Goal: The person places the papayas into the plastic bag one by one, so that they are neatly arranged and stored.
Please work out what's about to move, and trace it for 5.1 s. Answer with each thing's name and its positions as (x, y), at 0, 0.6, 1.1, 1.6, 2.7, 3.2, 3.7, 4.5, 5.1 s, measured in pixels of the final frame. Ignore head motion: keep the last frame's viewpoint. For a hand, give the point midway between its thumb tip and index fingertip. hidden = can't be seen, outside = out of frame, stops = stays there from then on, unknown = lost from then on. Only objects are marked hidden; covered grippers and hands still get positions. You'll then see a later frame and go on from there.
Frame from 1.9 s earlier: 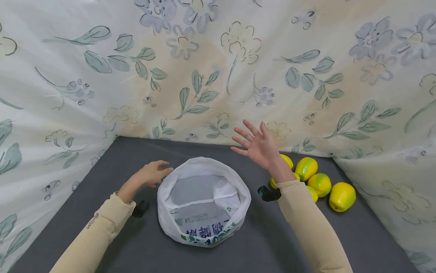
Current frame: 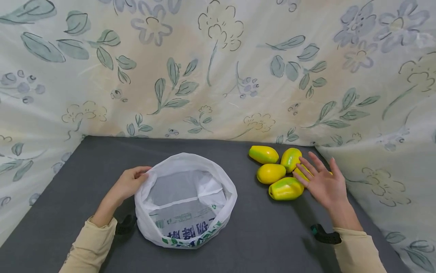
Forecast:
yellow-green papaya: (326, 187) (326, 187) (326, 187) (326, 187) (325, 185) (328, 182) (322, 168) (286, 155) (258, 154)
right hand: (322, 156) (352, 161) (365, 172) unknown

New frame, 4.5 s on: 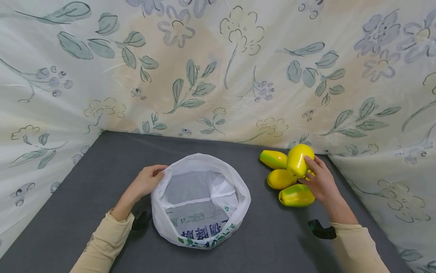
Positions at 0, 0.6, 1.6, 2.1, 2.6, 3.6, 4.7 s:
yellow-green papaya: (300, 161) (271, 158) (222, 167) (211, 171) (201, 174) (187, 176) (188, 176)
right hand: (312, 154) (283, 150) (231, 161) (218, 164) (208, 168) (203, 171) (213, 169)

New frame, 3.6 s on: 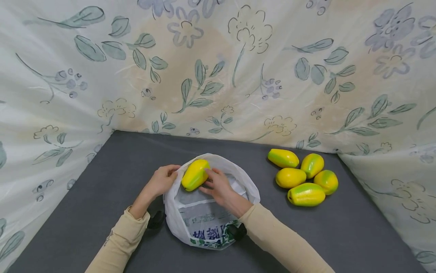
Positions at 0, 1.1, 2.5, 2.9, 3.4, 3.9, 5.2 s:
right hand: (211, 169) (221, 167) (279, 160) (301, 163) (321, 169) (340, 179) (324, 185)

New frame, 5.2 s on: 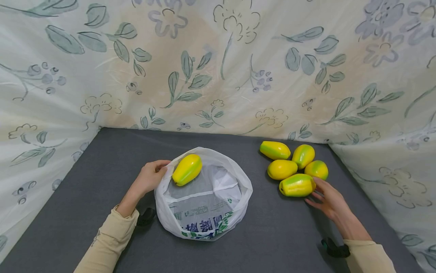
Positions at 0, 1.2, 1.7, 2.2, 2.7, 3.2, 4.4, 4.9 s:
yellow-green papaya: (297, 185) (296, 186) (295, 188) (295, 184) (286, 178) (271, 175) (230, 176) (213, 183)
right hand: (314, 177) (312, 180) (312, 183) (314, 179) (305, 174) (289, 170) (244, 171) (225, 177)

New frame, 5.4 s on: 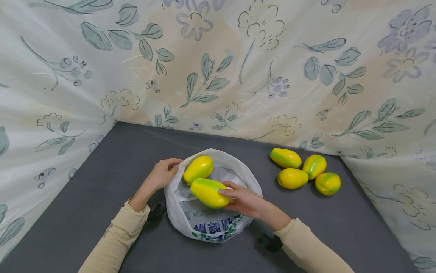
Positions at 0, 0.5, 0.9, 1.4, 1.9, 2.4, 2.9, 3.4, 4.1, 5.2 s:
yellow-green papaya: (211, 193) (201, 194) (195, 197) (192, 206) stops
right hand: (219, 188) (209, 191) (203, 193) (201, 197) (201, 197) (223, 186) (272, 171) (299, 178) (308, 179) (308, 173)

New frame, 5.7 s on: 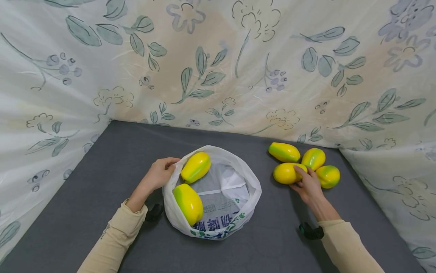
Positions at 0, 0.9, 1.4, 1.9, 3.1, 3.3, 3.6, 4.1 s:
yellow-green papaya: (290, 173) (270, 167) (253, 173) (235, 185) (221, 209) (222, 212) (220, 215) (220, 215)
right hand: (304, 166) (284, 157) (264, 161) (244, 173) (227, 190) (231, 190) stops

